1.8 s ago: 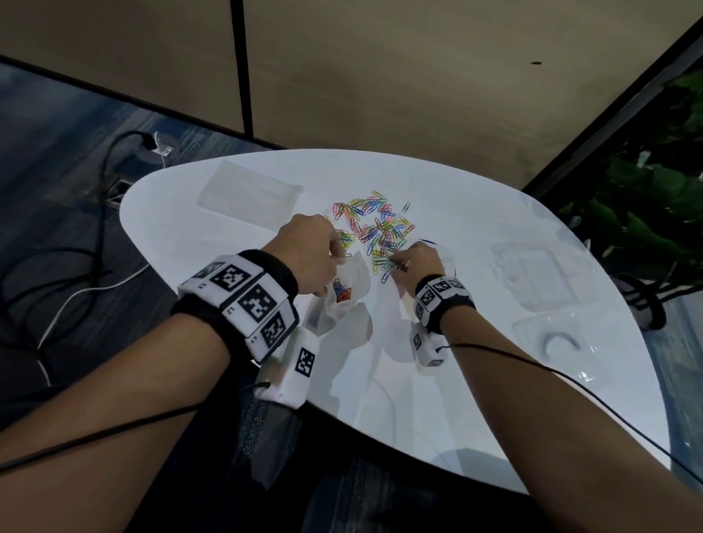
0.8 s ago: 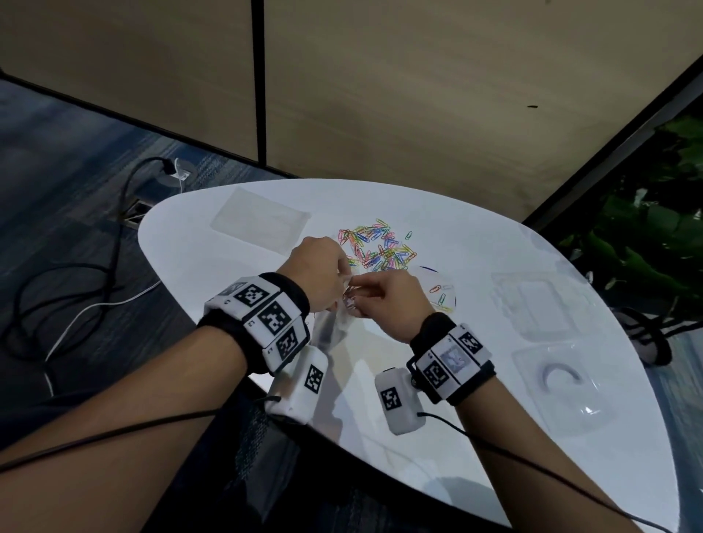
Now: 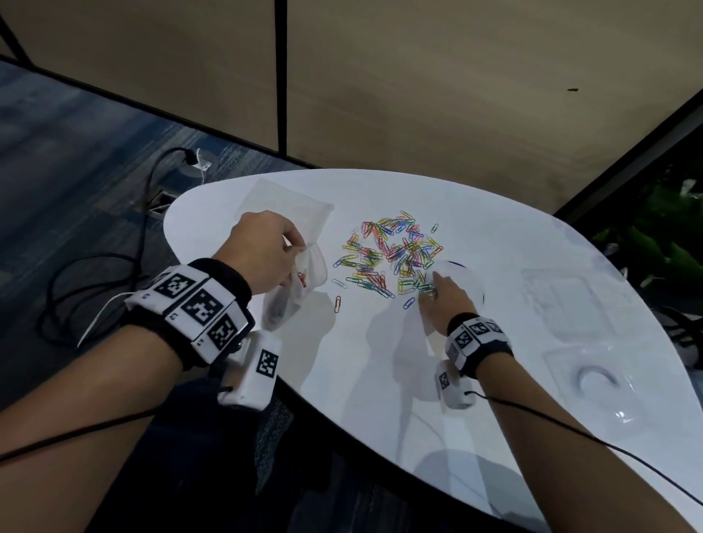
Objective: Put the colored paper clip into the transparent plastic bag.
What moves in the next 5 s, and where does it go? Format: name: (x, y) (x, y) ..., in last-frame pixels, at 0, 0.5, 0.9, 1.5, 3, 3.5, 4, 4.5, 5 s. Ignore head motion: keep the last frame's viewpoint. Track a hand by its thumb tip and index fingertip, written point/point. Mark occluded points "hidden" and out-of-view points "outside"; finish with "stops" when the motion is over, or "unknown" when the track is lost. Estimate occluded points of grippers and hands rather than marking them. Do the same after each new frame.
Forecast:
transparent plastic bag with paper clips: (294, 286) (300, 290) (308, 288) (296, 285) (321, 287) (316, 301) (328, 285) stops
left hand: (296, 245)/(301, 249) (303, 250)/(308, 253) (307, 250)/(312, 254) (296, 247)/(302, 250) (316, 254)/(324, 259) (330, 260)/(333, 261) (324, 252)/(331, 254) (324, 253)/(333, 257) (324, 256)/(336, 258)
right hand: (423, 292)/(434, 273) (422, 288)/(419, 293) (395, 248)/(386, 250) (348, 300)/(330, 286) (363, 246)/(360, 240) (333, 268)/(330, 265) (377, 265)/(365, 257) (403, 291)/(400, 274) (404, 273)/(402, 270)

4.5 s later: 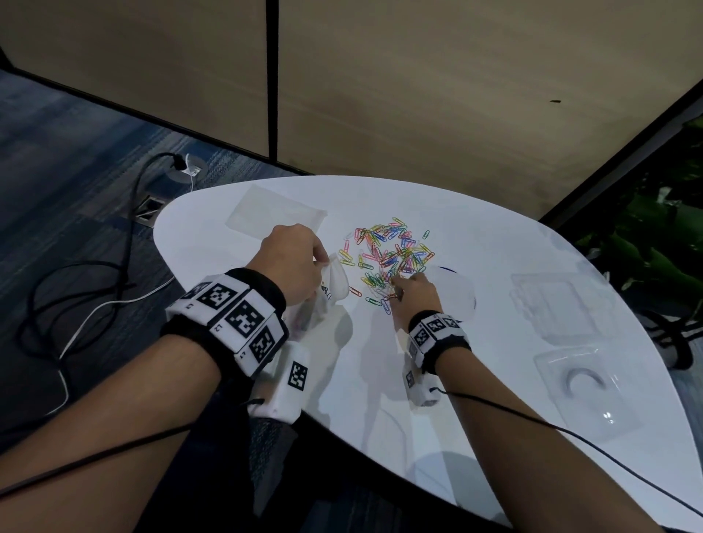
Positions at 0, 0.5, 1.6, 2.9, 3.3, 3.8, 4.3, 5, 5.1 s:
transparent plastic bag with paper clips: (320, 295) (324, 297) (321, 291) (314, 301) (295, 286) (292, 284) (295, 288) (291, 303) (290, 304)
left hand: (320, 261)/(328, 264) (319, 264)/(331, 266) (315, 251)/(326, 254) (310, 253)/(320, 258) (282, 247)/(293, 253) (280, 247)/(291, 251) (292, 249)/(302, 252) (294, 249)/(308, 254) (293, 250)/(307, 255)
right hand: (396, 297)/(393, 280) (399, 279)/(396, 276) (396, 223)/(407, 215) (330, 264)/(323, 264) (372, 228)/(358, 224) (350, 262)/(349, 263) (373, 243)/(372, 236) (310, 268)/(302, 268) (311, 269)/(303, 282)

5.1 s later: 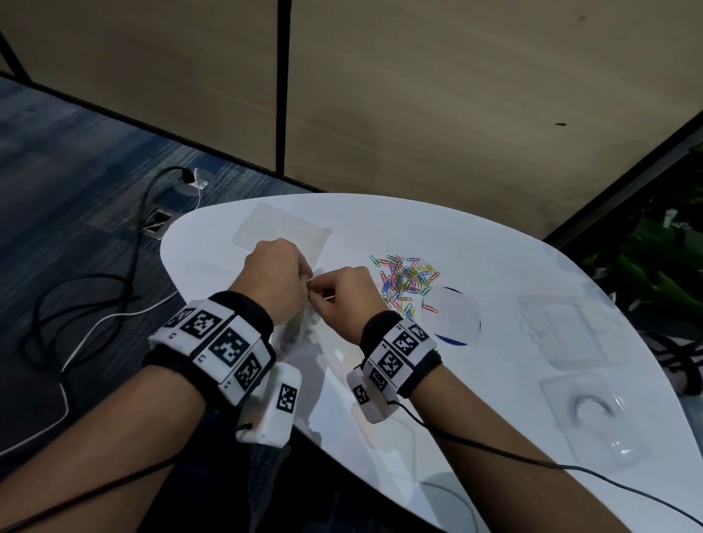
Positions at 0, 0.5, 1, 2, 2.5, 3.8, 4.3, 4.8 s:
transparent plastic bag with paper clips: (294, 327) (298, 310) (302, 313) (318, 326) (325, 311) (341, 324) (341, 311) (338, 311)
left hand: (299, 273)/(313, 278) (287, 273)/(301, 273) (296, 274)/(309, 274) (322, 280)/(333, 282) (314, 279)/(329, 278) (341, 282)/(353, 284) (333, 275)/(339, 277) (330, 274)/(337, 276)
right hand: (317, 292)/(308, 304) (344, 303)/(330, 283) (394, 319)/(386, 323) (341, 294)/(325, 290) (382, 299)/(387, 281) (358, 293)/(358, 286) (404, 268)/(397, 262) (405, 276)/(400, 266)

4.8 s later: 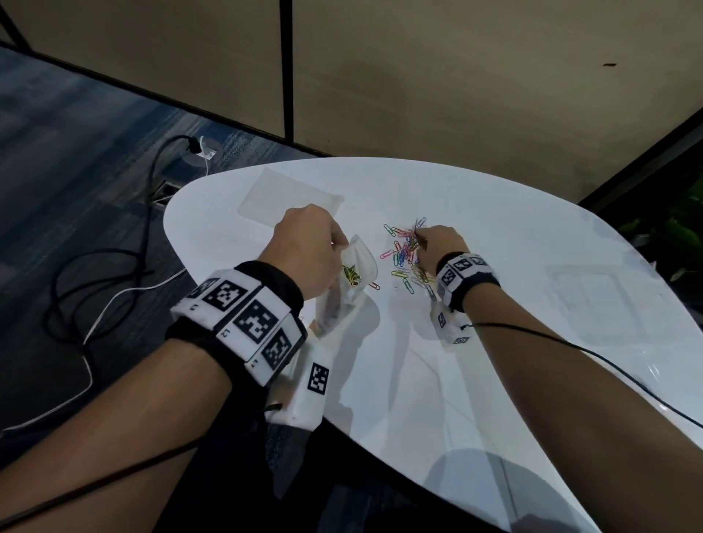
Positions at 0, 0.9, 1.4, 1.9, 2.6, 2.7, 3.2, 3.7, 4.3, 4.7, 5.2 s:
transparent plastic bag with paper clips: (347, 284) (343, 297) (342, 283) (342, 283) (342, 283) (344, 282) (337, 280) (323, 277) (332, 282) (336, 282) (329, 280)
colored paper clips: (405, 255) (405, 255) (405, 255) (405, 255) (405, 255) (405, 255) (405, 255) (414, 267) (418, 274) (431, 294) (431, 294)
left hand: (338, 244)/(345, 246) (346, 248)/(355, 250) (329, 245)/(342, 249) (328, 247)/(339, 251) (336, 249)/(347, 248) (336, 249)/(348, 249) (322, 247)/(337, 247) (308, 241)/(317, 243) (325, 248)/(331, 245) (325, 249)/(338, 250) (310, 248)/(324, 246)
right hand: (421, 246)/(417, 236) (361, 258)/(360, 255) (419, 224)/(397, 222) (397, 248)/(395, 249) (415, 247)/(414, 241) (396, 244)/(392, 235) (379, 235)/(356, 232) (383, 250)/(386, 230) (413, 287)/(405, 288) (374, 237)/(374, 229) (375, 250)/(365, 252)

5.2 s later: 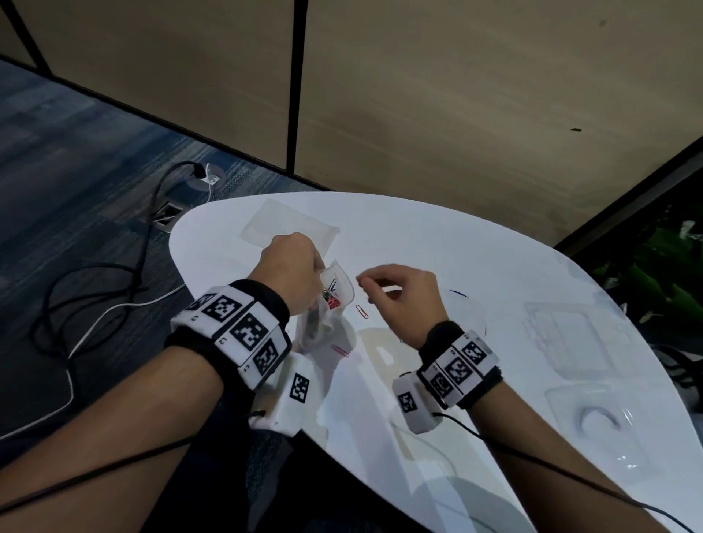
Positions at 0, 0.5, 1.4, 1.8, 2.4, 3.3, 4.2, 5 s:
transparent plastic bag with paper clips: (325, 304) (325, 308) (343, 305) (342, 321) (345, 310) (360, 310) (339, 307) (346, 308)
colored paper clips: (419, 317) (419, 317) (419, 317) (365, 291) (416, 323) (416, 323) (413, 329) (354, 302)
left hand: (310, 273)/(322, 272) (313, 276)/(322, 271) (335, 279)/(346, 278) (350, 274)/(359, 281) (333, 276)/(346, 275) (352, 278)/(363, 281) (325, 274)/(333, 275) (331, 279)/(344, 279)
right hand: (369, 279)/(360, 280) (355, 343)/(350, 307) (410, 273)/(407, 269) (364, 297)/(356, 282) (426, 275)/(422, 265) (430, 296)/(430, 293) (420, 307)/(432, 297) (422, 357)/(417, 347)

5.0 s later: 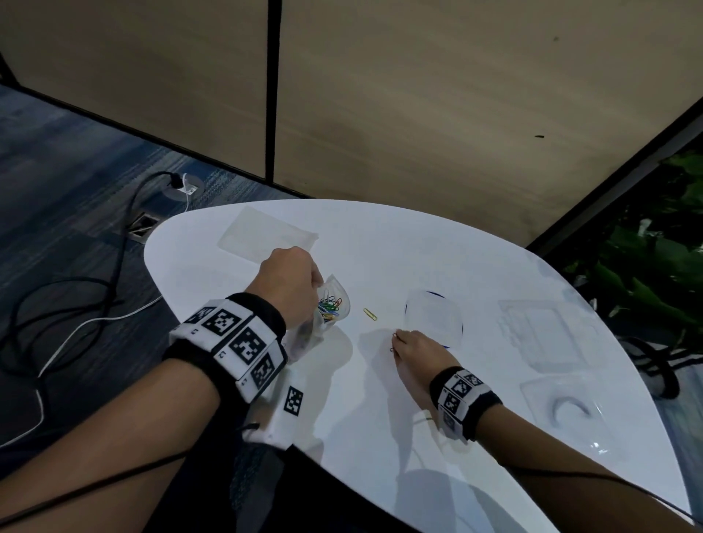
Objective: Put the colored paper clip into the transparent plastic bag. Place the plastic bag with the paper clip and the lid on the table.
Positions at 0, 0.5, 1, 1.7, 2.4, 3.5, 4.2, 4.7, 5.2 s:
transparent plastic bag with paper clips: (323, 311) (336, 314) (331, 315) (336, 312) (333, 317) (348, 345) (336, 327) (328, 322) (328, 322)
empty translucent plastic bag: (267, 235) (267, 235) (267, 235) (267, 235) (267, 235) (267, 235) (267, 235) (267, 235) (370, 225)
clear rectangular plastic lid: (547, 335) (547, 335) (547, 335) (547, 335) (547, 335) (547, 335) (547, 335) (544, 330) (518, 346)
colored paper clips: (331, 306) (345, 309) (341, 306) (343, 307) (345, 310) (343, 354) (336, 336) (329, 328) (329, 328)
left hand: (307, 283)/(320, 283) (329, 286)/(341, 286) (322, 283)/(335, 285) (326, 285)/(336, 283) (330, 286)/(343, 289) (345, 311)/(363, 300) (320, 280)/(327, 288) (295, 277)/(293, 271) (364, 237)/(365, 211)
right hand: (402, 358)/(396, 348) (375, 292)/(372, 287) (387, 284)/(369, 280) (407, 364)/(406, 367) (407, 361)/(404, 357) (372, 313)/(377, 318) (378, 300)/(380, 302) (516, 341)/(523, 323) (489, 361)/(476, 343)

